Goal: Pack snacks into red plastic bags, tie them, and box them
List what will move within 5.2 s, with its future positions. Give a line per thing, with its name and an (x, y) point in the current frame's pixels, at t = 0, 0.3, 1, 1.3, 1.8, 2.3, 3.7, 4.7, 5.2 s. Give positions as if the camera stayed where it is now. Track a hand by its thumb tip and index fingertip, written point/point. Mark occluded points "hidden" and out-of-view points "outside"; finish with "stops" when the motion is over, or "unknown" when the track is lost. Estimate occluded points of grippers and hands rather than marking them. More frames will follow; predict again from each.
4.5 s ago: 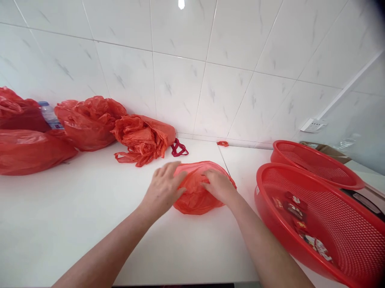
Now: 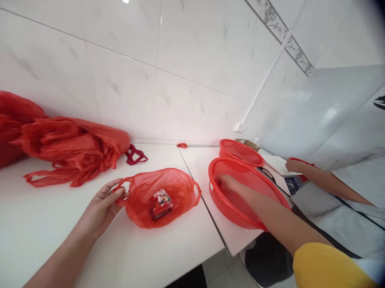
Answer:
red plastic bag: (161, 197) (164, 198) (155, 201) (162, 199) (165, 185) (160, 187) (157, 190) (160, 192) (161, 191)
left hand: (124, 192)/(122, 182) (121, 192)/(120, 182) (115, 190)/(114, 179) (115, 191)/(110, 180) (125, 154)/(117, 145) (88, 180)/(87, 162) (137, 173)/(139, 177) (151, 179)/(146, 171) (148, 180)/(150, 181)

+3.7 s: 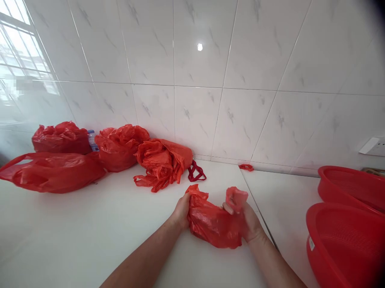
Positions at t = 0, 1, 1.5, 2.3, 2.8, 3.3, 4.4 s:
red plastic bag: (214, 222) (217, 228) (219, 227) (219, 232) (220, 235) (220, 234) (210, 212)
left hand: (195, 192)/(196, 197) (209, 205)/(204, 193) (205, 205)/(207, 207) (211, 206)/(212, 206) (214, 214)/(218, 213) (209, 216)/(215, 214) (193, 196)/(184, 180)
right hand: (236, 194)/(238, 208) (221, 199)/(216, 200) (225, 201)/(220, 202) (219, 213)/(218, 208) (223, 208)/(219, 208) (223, 210)/(218, 201) (258, 193)/(258, 203)

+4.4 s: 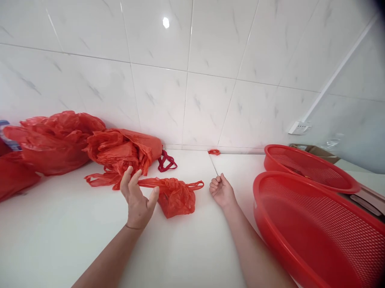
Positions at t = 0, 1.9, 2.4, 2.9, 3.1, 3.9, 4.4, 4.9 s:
red plastic bag: (176, 198) outside stops
red plastic bag: hidden hidden hidden (108, 141) (109, 137) (103, 126) (107, 131) (109, 125)
left hand: (158, 187)/(145, 171) (46, 212)/(41, 198) (101, 153)/(107, 147) (117, 146)/(111, 144) (106, 135)/(107, 136) (98, 115)/(100, 120) (98, 111)/(103, 112) (99, 99)/(104, 102)
right hand: (220, 173)/(220, 181) (212, 182)/(213, 178) (210, 181)/(210, 177) stops

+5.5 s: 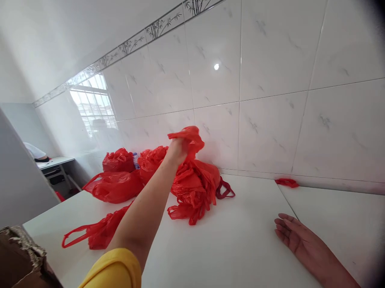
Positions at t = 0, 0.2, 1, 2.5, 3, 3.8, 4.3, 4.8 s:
red plastic bag: (191, 142) (196, 156) (218, 217) (225, 252) (233, 262) (241, 245) (245, 239) (247, 238)
right hand: (282, 220)/(280, 214) (269, 223)/(268, 210) (296, 231)/(293, 222) unknown

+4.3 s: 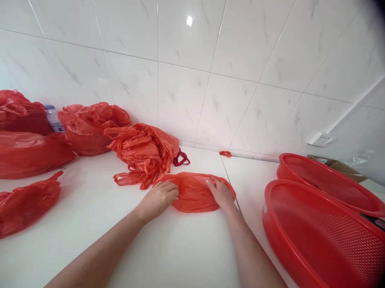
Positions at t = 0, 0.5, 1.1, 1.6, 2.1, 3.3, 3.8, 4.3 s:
red plastic mesh basket: (325, 235) (325, 235) (325, 235) (325, 235) (325, 235) hidden hidden (379, 239)
left hand: (174, 195)/(179, 199) (174, 198)/(178, 207) (166, 183)/(168, 173) (168, 186)/(165, 171) stops
right hand: (210, 181)/(210, 182) (192, 192)/(192, 185) (192, 198)/(188, 190) (196, 192)/(190, 187) (216, 216)/(207, 213) unknown

